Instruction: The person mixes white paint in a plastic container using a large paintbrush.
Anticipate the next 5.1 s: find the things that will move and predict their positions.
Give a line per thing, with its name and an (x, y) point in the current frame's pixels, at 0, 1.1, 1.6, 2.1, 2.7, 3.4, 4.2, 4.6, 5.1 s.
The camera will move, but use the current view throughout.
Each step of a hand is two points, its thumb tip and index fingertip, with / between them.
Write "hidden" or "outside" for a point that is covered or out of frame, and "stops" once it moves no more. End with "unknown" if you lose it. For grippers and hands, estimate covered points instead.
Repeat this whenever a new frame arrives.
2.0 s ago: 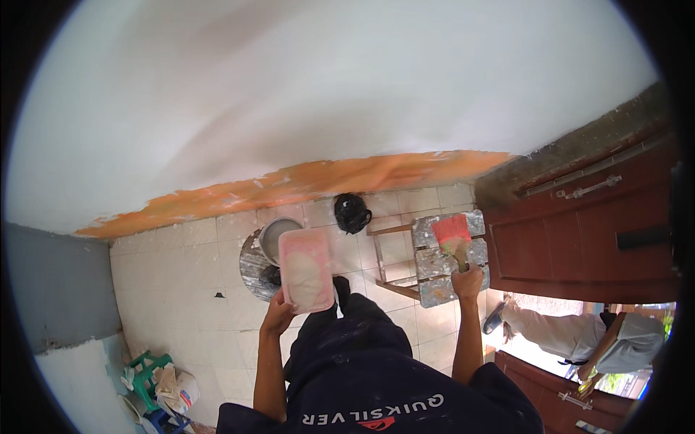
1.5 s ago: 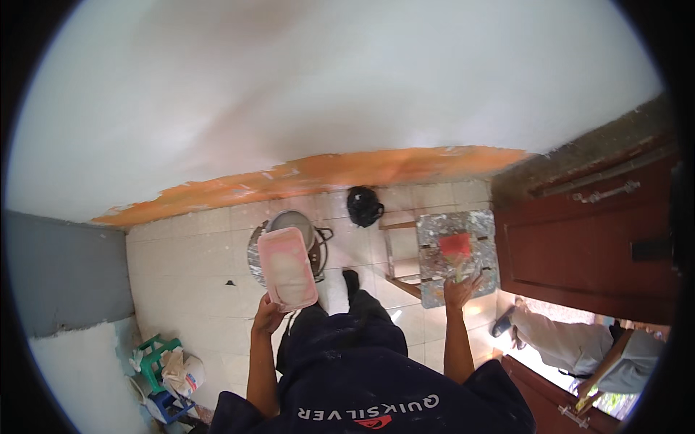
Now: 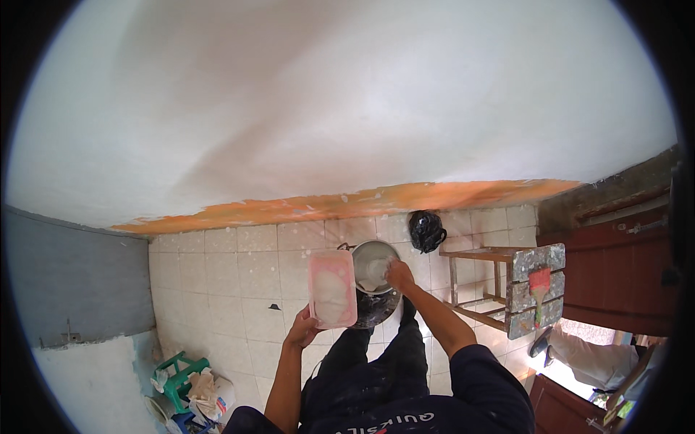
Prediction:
pink rectangular plastic container: (332, 289) (345, 274) (347, 274) (349, 277) (347, 277) (315, 295) (375, 292) (436, 292) (508, 298)
paint-covered plastic scoop cup: (376, 271) (346, 285) (345, 288) (351, 284) (349, 279) (373, 275) hidden hidden (397, 278)
left hand: (318, 322)/(324, 299) (331, 311)/(334, 280) (330, 310)/(334, 279) (331, 314)/(336, 281) (331, 313)/(335, 282) (301, 336)/(306, 306) (346, 333)/(359, 299) (416, 334)/(421, 301) (489, 339)/(492, 307)
right hand: (385, 272)/(387, 266) (376, 276)/(384, 265) (373, 275)/(381, 266) (374, 274)/(381, 264) (382, 267)/(388, 257) (386, 264)/(389, 266) (483, 313)/(486, 308) (532, 316)/(544, 308) (530, 314)/(535, 310)

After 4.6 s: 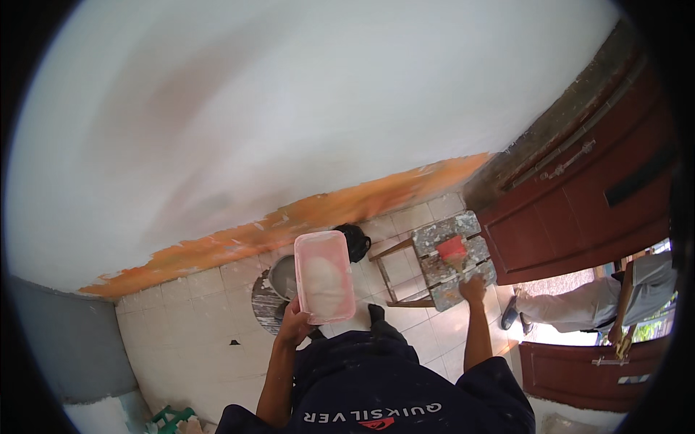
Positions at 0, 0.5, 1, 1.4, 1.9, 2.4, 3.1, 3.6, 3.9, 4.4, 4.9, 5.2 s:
pink rectangular plastic container: (324, 277) (398, 268) (407, 253) (403, 234) (410, 231) (421, 229) (424, 231) (427, 232) (427, 238) (432, 231) (427, 228) (429, 225)
large red-bristled paintbrush: (455, 258) (455, 258) (486, 234) (476, 218) (487, 227) (470, 214) (461, 207) (455, 230) (461, 218) (460, 221) stops
paint-splattered wooden stool: (452, 261) (458, 259) (513, 227) stops
left hand: (313, 315)/(316, 289) (388, 308)/(386, 280) (399, 293)/(394, 264) (399, 271)/(398, 250) (404, 270)/(399, 247) (421, 266)/(406, 241) (420, 270)/(408, 244) (423, 269)/(410, 243) (421, 276)/(408, 250) (427, 274)/(415, 242) (423, 268)/(412, 241) (424, 265)/(411, 237)
right hand: (462, 285)/(474, 274) (459, 284)/(464, 279) (506, 228)/(507, 225) (503, 212)/(495, 218) (511, 216)/(507, 213) (467, 213)/(475, 203) (461, 204)/(464, 204) (456, 229)/(458, 229) (461, 223)/(462, 218) (461, 220)/(462, 221) (469, 225)/(470, 227) (468, 222)/(472, 219)

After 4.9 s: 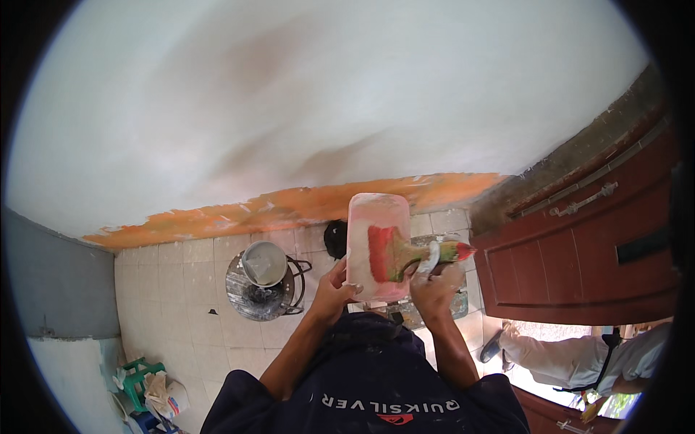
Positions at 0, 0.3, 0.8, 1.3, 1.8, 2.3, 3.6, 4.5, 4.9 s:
pink rectangular plastic container: (378, 247) (382, 243) (384, 251) (386, 249) (382, 246) (386, 252) (388, 253) stops
large red-bristled paintbrush: (409, 254) (406, 255) (410, 242) (407, 247) (407, 258) (410, 241) (399, 257) (396, 259) (415, 252)
left hand: (359, 289)/(360, 257) (362, 286)/(362, 252) (363, 292)/(366, 261) (367, 287)/(368, 259) (365, 284)/(364, 258) (366, 292)/(367, 261) (370, 294)/(370, 261) stops
right hand: (420, 256)/(423, 258) (417, 252)/(427, 249) (418, 238)/(428, 232) (415, 240)/(424, 235) (419, 256)/(418, 264) (415, 242)/(426, 233) (405, 257)/(411, 254) (402, 259)/(409, 252) (415, 255)/(428, 246)

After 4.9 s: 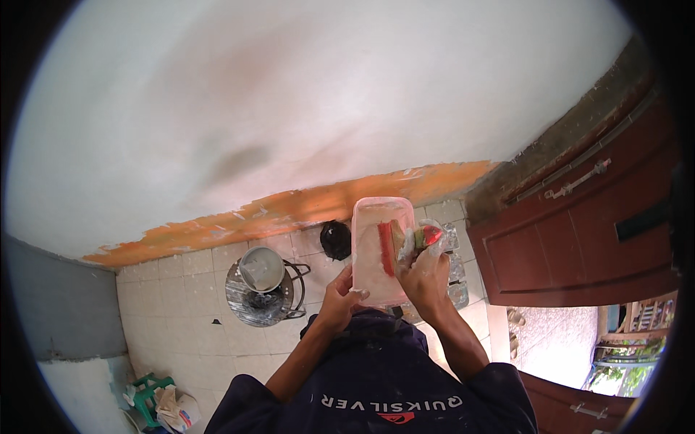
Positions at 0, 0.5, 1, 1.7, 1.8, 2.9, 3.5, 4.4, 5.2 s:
large red-bristled paintbrush: (405, 244) (382, 256) (400, 257) (384, 262) (388, 259) (408, 248) (381, 254) (388, 256) (399, 240)
right hand: (404, 248)/(418, 237) (381, 264)/(389, 252) (399, 260)/(409, 252) (391, 262)/(395, 263) (392, 260)/(396, 262) (412, 245)/(420, 244) (386, 250)/(397, 244) (393, 249)/(410, 241) (404, 237)/(410, 241)

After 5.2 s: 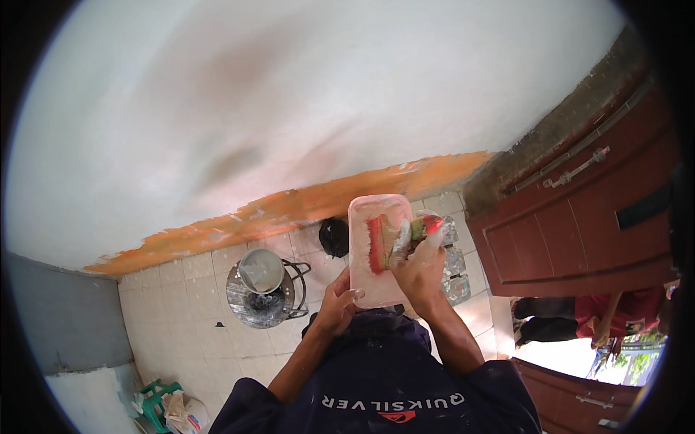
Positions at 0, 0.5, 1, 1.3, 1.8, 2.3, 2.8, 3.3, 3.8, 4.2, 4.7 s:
large red-bristled paintbrush: (397, 238) (414, 233) (401, 257) (398, 247) (418, 255) (401, 260) (419, 251) (403, 253) (409, 248) (392, 250) (399, 240)
right hand: (403, 234)/(409, 238) (419, 236)/(434, 227) (407, 253)/(416, 253) (412, 240)/(411, 247) (426, 249)/(434, 245) (407, 258)/(410, 266) (426, 253)/(429, 255) (406, 261)/(410, 251) (407, 254)/(417, 238) (399, 247)/(401, 256) (401, 244)/(403, 248)

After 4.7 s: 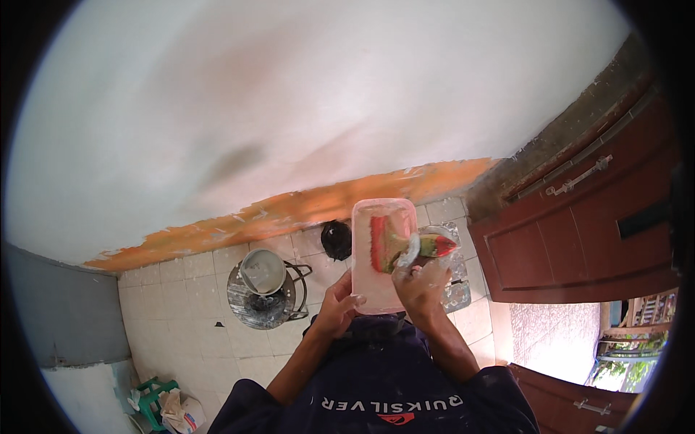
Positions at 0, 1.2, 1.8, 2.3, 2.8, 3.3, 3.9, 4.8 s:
pink rectangular plastic container: (384, 256) (372, 255) (370, 253) (370, 255) (376, 262) (373, 257) (377, 257) (383, 266)
large red-bristled paintbrush: (403, 245) (376, 251) (410, 242) (407, 244) (384, 241) (381, 264) (412, 252) (387, 254)
right hand: (405, 250)/(407, 253) (377, 257)/(390, 242) (414, 242)/(427, 231) (418, 237)/(427, 232) (388, 240)/(397, 236) (384, 264)/(393, 256) (413, 251)/(422, 247) (387, 256)/(396, 248)

